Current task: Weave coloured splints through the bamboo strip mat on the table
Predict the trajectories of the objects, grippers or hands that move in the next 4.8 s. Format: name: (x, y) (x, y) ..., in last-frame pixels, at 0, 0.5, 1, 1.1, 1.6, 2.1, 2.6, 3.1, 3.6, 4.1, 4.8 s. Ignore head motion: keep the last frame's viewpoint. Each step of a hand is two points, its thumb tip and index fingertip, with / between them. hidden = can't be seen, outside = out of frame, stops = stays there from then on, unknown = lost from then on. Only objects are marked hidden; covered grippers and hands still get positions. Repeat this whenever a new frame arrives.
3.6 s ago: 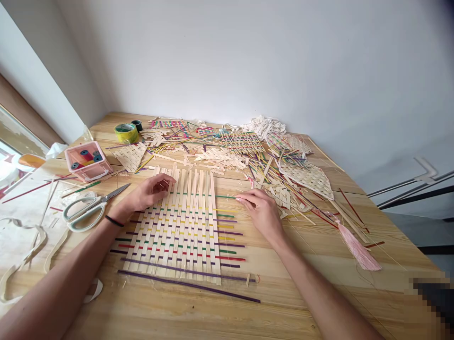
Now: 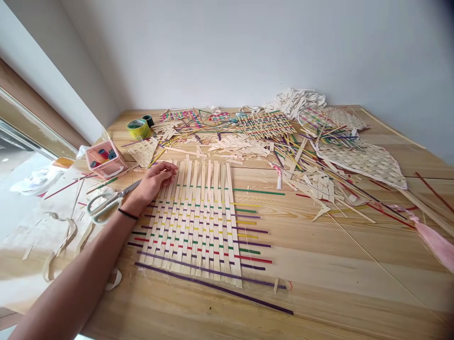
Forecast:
left hand: (174, 172)/(176, 170) (174, 173)/(177, 171) (172, 179)/(174, 165) (172, 179)/(174, 165) (172, 178)/(172, 164) (173, 178)/(173, 167) (171, 173)/(171, 183) (172, 176)/(167, 186) (172, 174)/(162, 185) (171, 173)/(163, 184) (172, 174)/(171, 179)

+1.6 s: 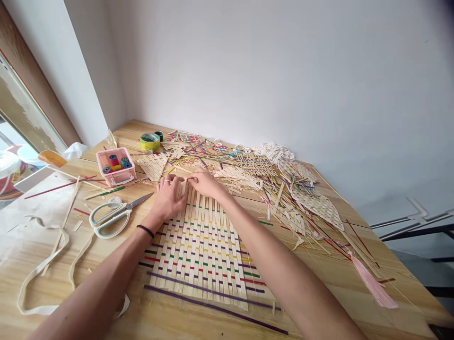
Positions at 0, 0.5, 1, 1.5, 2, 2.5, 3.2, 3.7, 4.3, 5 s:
left hand: (182, 196)/(184, 182) (183, 196)/(184, 185) (185, 191)/(182, 200) (187, 195)/(179, 204) (190, 193)/(177, 202) (190, 193)/(178, 201) (194, 194)/(187, 198) (191, 193)/(186, 196) (192, 196)/(184, 198) (190, 198)/(184, 199)
right hand: (189, 180)/(185, 181) (189, 178)/(188, 176) (192, 175)/(192, 171) (220, 190)/(217, 188) (269, 221)/(264, 217) (273, 223)/(266, 220) (279, 220)/(275, 217) (290, 217)/(282, 216) (285, 220)/(277, 219) (282, 220)/(274, 216)

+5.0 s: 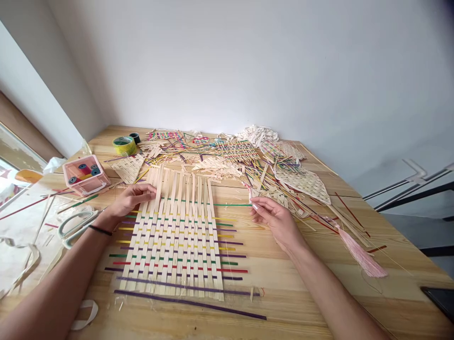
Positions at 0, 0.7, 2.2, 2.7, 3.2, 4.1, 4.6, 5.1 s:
left hand: (158, 196)/(156, 198) (159, 201)/(156, 194) (157, 196)/(156, 193) (155, 194)/(155, 192) (156, 196)/(156, 193) (158, 193)/(154, 185) stops
right hand: (253, 204)/(251, 201) (247, 207)/(244, 205) (220, 199)/(215, 201) (219, 198)/(214, 198) (220, 200)/(216, 200) (220, 200)/(214, 199) (222, 198)/(218, 202) (223, 199)/(219, 203)

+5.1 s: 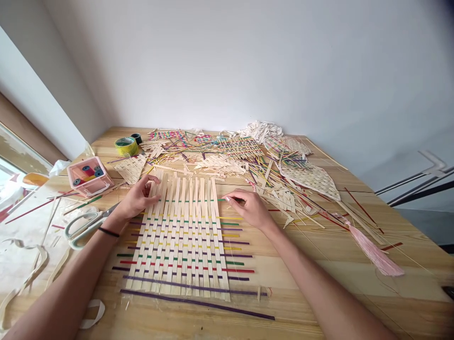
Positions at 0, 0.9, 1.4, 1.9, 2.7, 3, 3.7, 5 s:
left hand: (163, 197)/(158, 184) (155, 199)/(145, 185) (157, 204)/(152, 205) (160, 214)/(154, 216) (156, 215)/(159, 214) (153, 217)/(158, 214) (155, 216)/(140, 215) (156, 215)/(145, 219)
right hand: (227, 198)/(223, 202) (226, 198)/(223, 201) (226, 198)/(223, 201) (226, 198)/(223, 201) (184, 187)/(186, 193) (165, 189)/(167, 197) (163, 195)/(165, 205) (257, 201)/(254, 211)

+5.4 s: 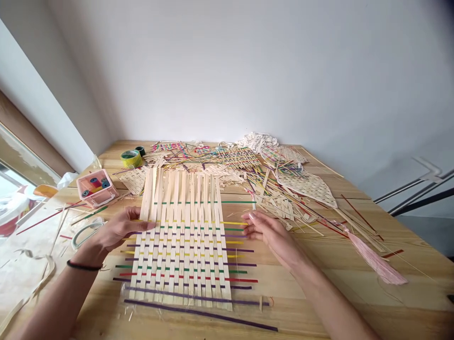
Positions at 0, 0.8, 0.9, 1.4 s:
left hand: (156, 227)/(157, 229) (159, 226)/(160, 230) (158, 226)/(160, 231) (160, 226)/(164, 219)
right hand: (250, 214)/(243, 219) (236, 229)/(231, 232) (236, 231)/(232, 232) (230, 232)/(227, 231)

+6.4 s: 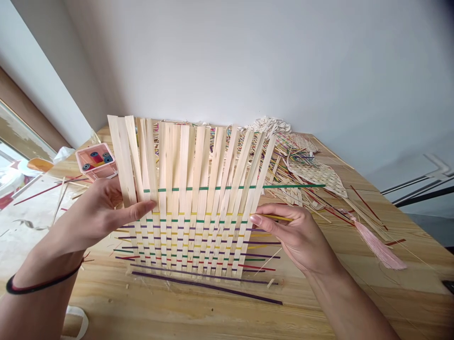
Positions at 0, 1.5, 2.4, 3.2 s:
left hand: (156, 204)/(142, 221) (153, 187)/(153, 192) (161, 187)/(155, 191) (156, 189)/(154, 189)
right hand: (249, 218)/(247, 217) (256, 211)/(250, 208) (251, 206)/(244, 208) (303, 187)/(288, 182)

